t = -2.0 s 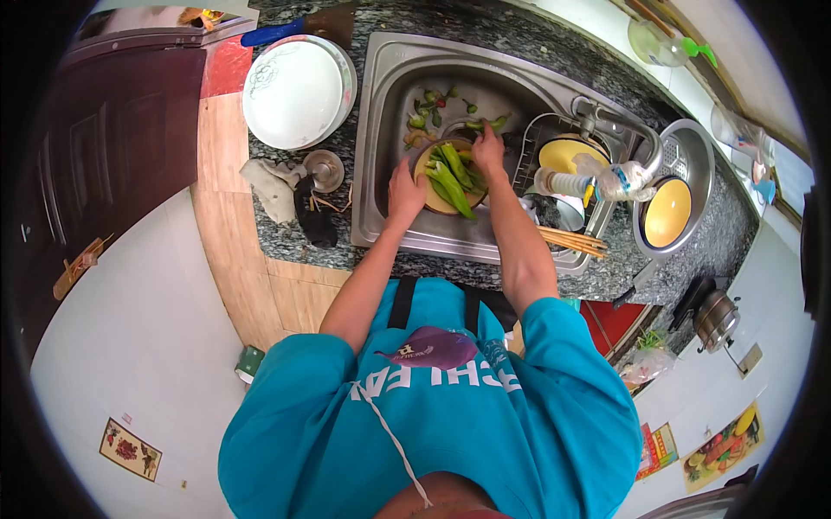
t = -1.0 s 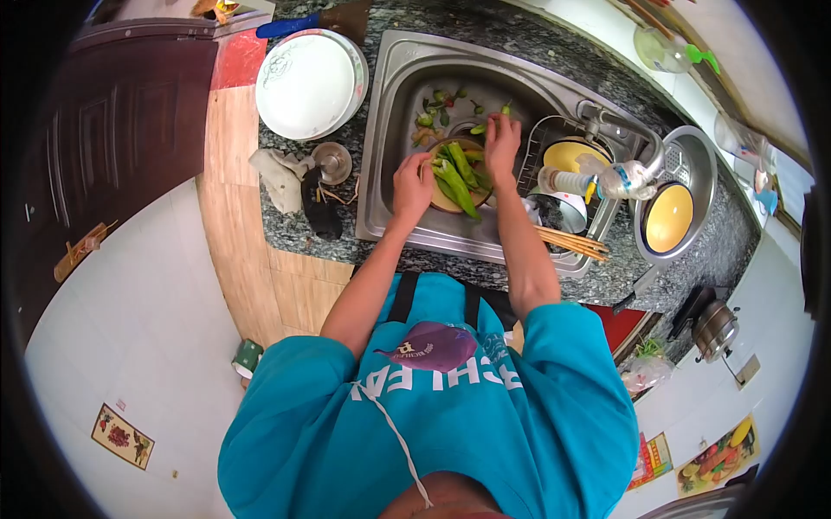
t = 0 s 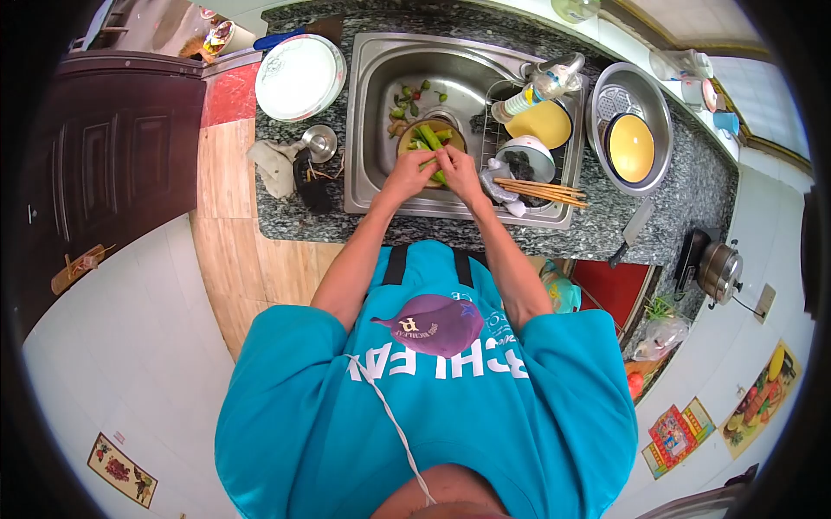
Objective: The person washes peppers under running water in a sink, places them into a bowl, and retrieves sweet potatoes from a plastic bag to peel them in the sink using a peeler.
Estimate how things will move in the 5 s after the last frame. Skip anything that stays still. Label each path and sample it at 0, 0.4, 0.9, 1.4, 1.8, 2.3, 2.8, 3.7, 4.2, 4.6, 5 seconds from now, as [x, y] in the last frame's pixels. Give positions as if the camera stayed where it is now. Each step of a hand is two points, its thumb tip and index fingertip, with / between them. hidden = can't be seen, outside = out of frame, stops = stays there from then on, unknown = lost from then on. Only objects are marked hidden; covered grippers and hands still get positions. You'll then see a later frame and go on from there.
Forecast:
yellow bowl: [431, 151] [431, 151] [428, 150] [433, 152] [425, 149] [520, 252] [585, 362] [627, 379] stops
pile of green peppers: [431, 145] [430, 142] [432, 154] [431, 153] [425, 147] [514, 245] [582, 355] [626, 376] stops
left hand: [439, 167]/[439, 156] [440, 165]/[437, 158] [427, 149]/[427, 151] [409, 167]/[412, 158] [396, 168]/[402, 161] [487, 258]/[493, 255] [576, 357]/[572, 356] [628, 374]/[625, 373] [631, 368]/[627, 366] [661, 366]/[663, 364] [668, 336]/[671, 335]
right hand: [438, 150]/[443, 159] [446, 152]/[439, 169] [450, 114]/[442, 121] [438, 175]/[444, 156] [438, 179]/[446, 158] [516, 290]/[534, 279] [575, 383]/[587, 383] [618, 394]/[624, 396] [632, 393]/[636, 393] [652, 367]/[659, 362] [666, 355]/[671, 352]

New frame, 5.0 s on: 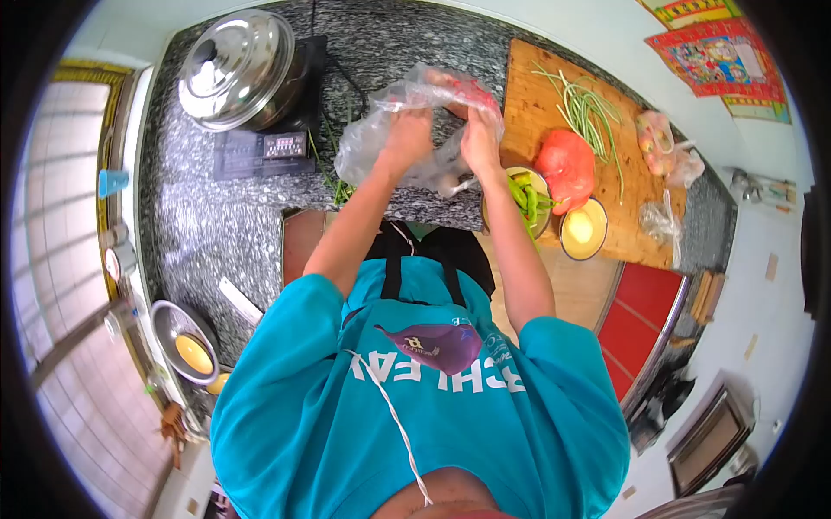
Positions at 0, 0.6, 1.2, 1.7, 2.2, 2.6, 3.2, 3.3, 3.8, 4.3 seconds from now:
clear plastic bag: [418, 130] [424, 100] [411, 112] [409, 121] [407, 128] [407, 120] [412, 127] stops
tapered sweet potato: hidden hidden hidden hidden [446, 120] [447, 125] [388, 231] [366, 277] [335, 419] [314, 457]
orange-brown sweet potato: hidden [448, 95] [430, 93] [430, 103] [459, 95] [478, 96] [385, 201] [359, 251] [314, 404] [317, 442]
left hand: [423, 129]/[429, 108] [415, 83]/[427, 73] [401, 85]/[415, 76] [404, 95]/[418, 84] [397, 92]/[407, 87] [415, 97]/[413, 78] [400, 244]/[376, 217] [381, 283]/[353, 263] [319, 426]/[317, 410] [306, 461]/[302, 452]
right hand: [472, 124]/[469, 103] [462, 100]/[472, 89] [433, 130]/[447, 101] [425, 132]/[442, 106] [434, 124]/[456, 107] [475, 110]/[465, 103] [382, 244]/[381, 228] [365, 286]/[358, 273] [326, 407]/[326, 400] [296, 443]/[302, 440]

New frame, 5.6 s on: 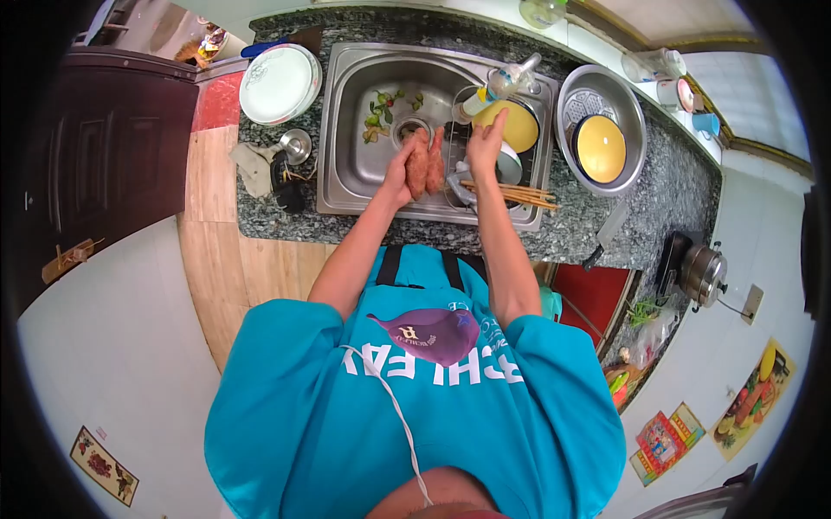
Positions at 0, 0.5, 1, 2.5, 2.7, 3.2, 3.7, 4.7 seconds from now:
tapered sweet potato: [417, 163] [427, 141] [424, 148] [416, 163] [399, 159] [369, 173] [337, 190] [432, 152]
orange-brown sweet potato: [435, 163] hidden hidden [386, 155] [383, 156] [376, 161] stops
black peeler: [286, 184] [286, 184] [286, 184] [286, 184] [286, 184] [286, 184] [286, 184] [464, 180]
left hand: [414, 138]/[432, 140] [430, 123]/[440, 118] [424, 124]/[437, 127] [395, 165]/[383, 156] [387, 158]/[396, 161] [342, 192]/[339, 189] [345, 190]/[346, 202] [422, 139]/[437, 147]
right hand: [479, 124]/[506, 107] [445, 141]/[450, 128] [433, 122]/[430, 128] [404, 169]/[416, 162] [394, 170]/[405, 155] [302, 202]/[312, 185] [286, 211]/[299, 184] [475, 181]/[471, 168]

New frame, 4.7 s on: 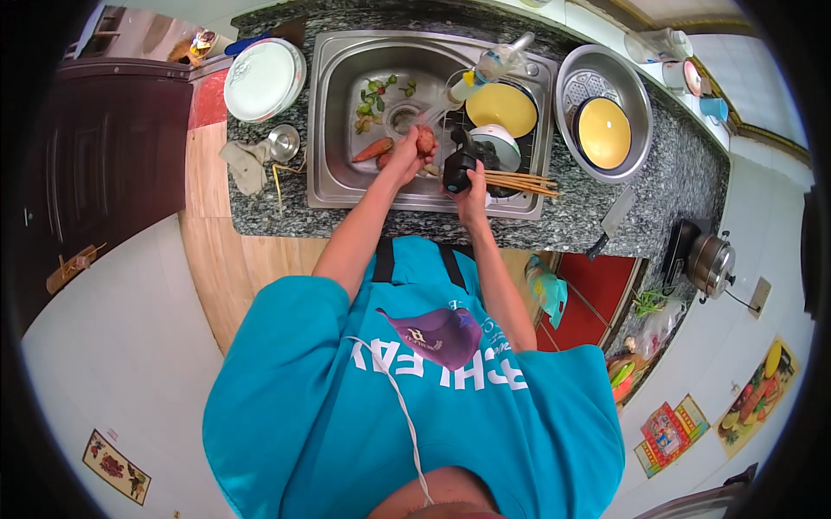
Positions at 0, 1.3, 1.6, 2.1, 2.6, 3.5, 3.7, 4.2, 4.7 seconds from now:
tapered sweet potato: [425, 140] [393, 146] [382, 151] [363, 157] [374, 162] [359, 167] [366, 166] [367, 172] [375, 175]
black peeler: [458, 169] [395, 153] [385, 156] [421, 144] [382, 166] [420, 154] [406, 158] [431, 146] [420, 154]
left hand: [414, 127]/[430, 134] [369, 148]/[384, 155] [358, 153]/[371, 161] [340, 160]/[361, 160] [354, 156]/[374, 170] [350, 162]/[369, 166] [355, 165]/[371, 169] [354, 170]/[368, 181] [363, 173]/[370, 182]
right hand: [469, 170]/[465, 156] [390, 178]/[406, 161] [383, 177]/[398, 158] [408, 154]/[426, 152] [380, 189]/[392, 169] [413, 168]/[434, 162] [400, 179]/[419, 168] [419, 157]/[439, 147] [413, 168]/[433, 159]

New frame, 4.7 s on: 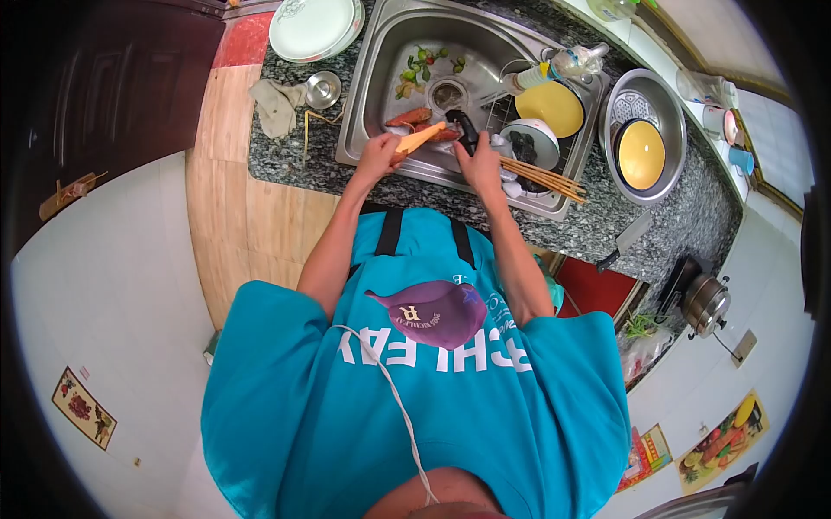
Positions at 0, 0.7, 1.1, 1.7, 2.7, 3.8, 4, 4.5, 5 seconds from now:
black peeler: [464, 131] [429, 146] [456, 124] [437, 137] [472, 124] [478, 128] [464, 139] [444, 137] [461, 129]
left hand: [402, 137]/[407, 148] [402, 128]/[420, 148] [401, 141]/[418, 160] [402, 126]/[418, 142] [384, 137]/[402, 147] [378, 133]/[398, 145] [387, 127]/[402, 147] [400, 129]/[413, 150] [395, 137]/[407, 159]
right hand: [455, 143]/[476, 139] [427, 167]/[441, 148] [449, 141]/[469, 132] [432, 155]/[450, 142] [463, 138]/[485, 137] [464, 141]/[486, 137] [455, 140]/[470, 148] [436, 151]/[452, 144] [453, 143]/[470, 140]

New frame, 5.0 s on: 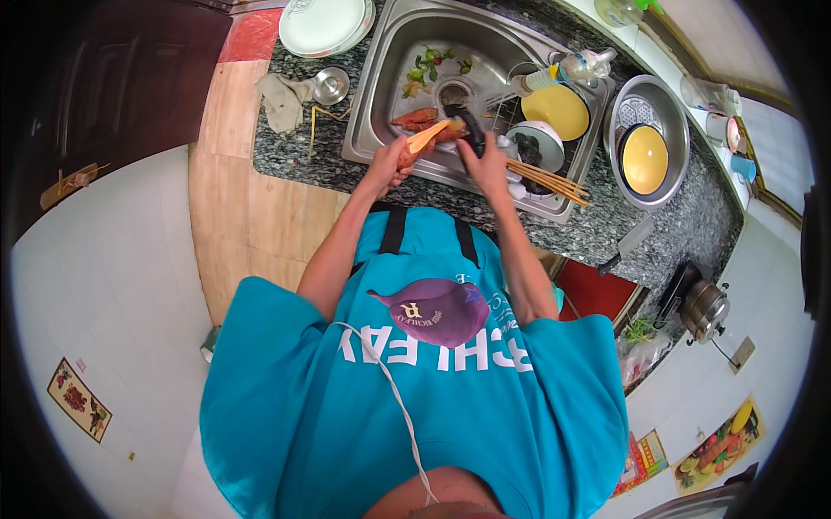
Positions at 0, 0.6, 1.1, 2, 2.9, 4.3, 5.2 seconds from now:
black peeler: [467, 128] [472, 134] [486, 131] [459, 138] [471, 131] [483, 119] [452, 145]
left hand: [402, 134]/[413, 158] [421, 130]/[436, 143] [413, 137]/[427, 148] [401, 128]/[418, 133] [418, 142]/[423, 136] [412, 153]/[406, 152] [433, 156]/[426, 146]
right hand: [459, 143]/[476, 140] [460, 152]/[482, 151] [477, 145]/[497, 141] [452, 149]/[469, 148] [467, 133]/[466, 135] [474, 135]/[493, 131] [451, 166]/[464, 145]

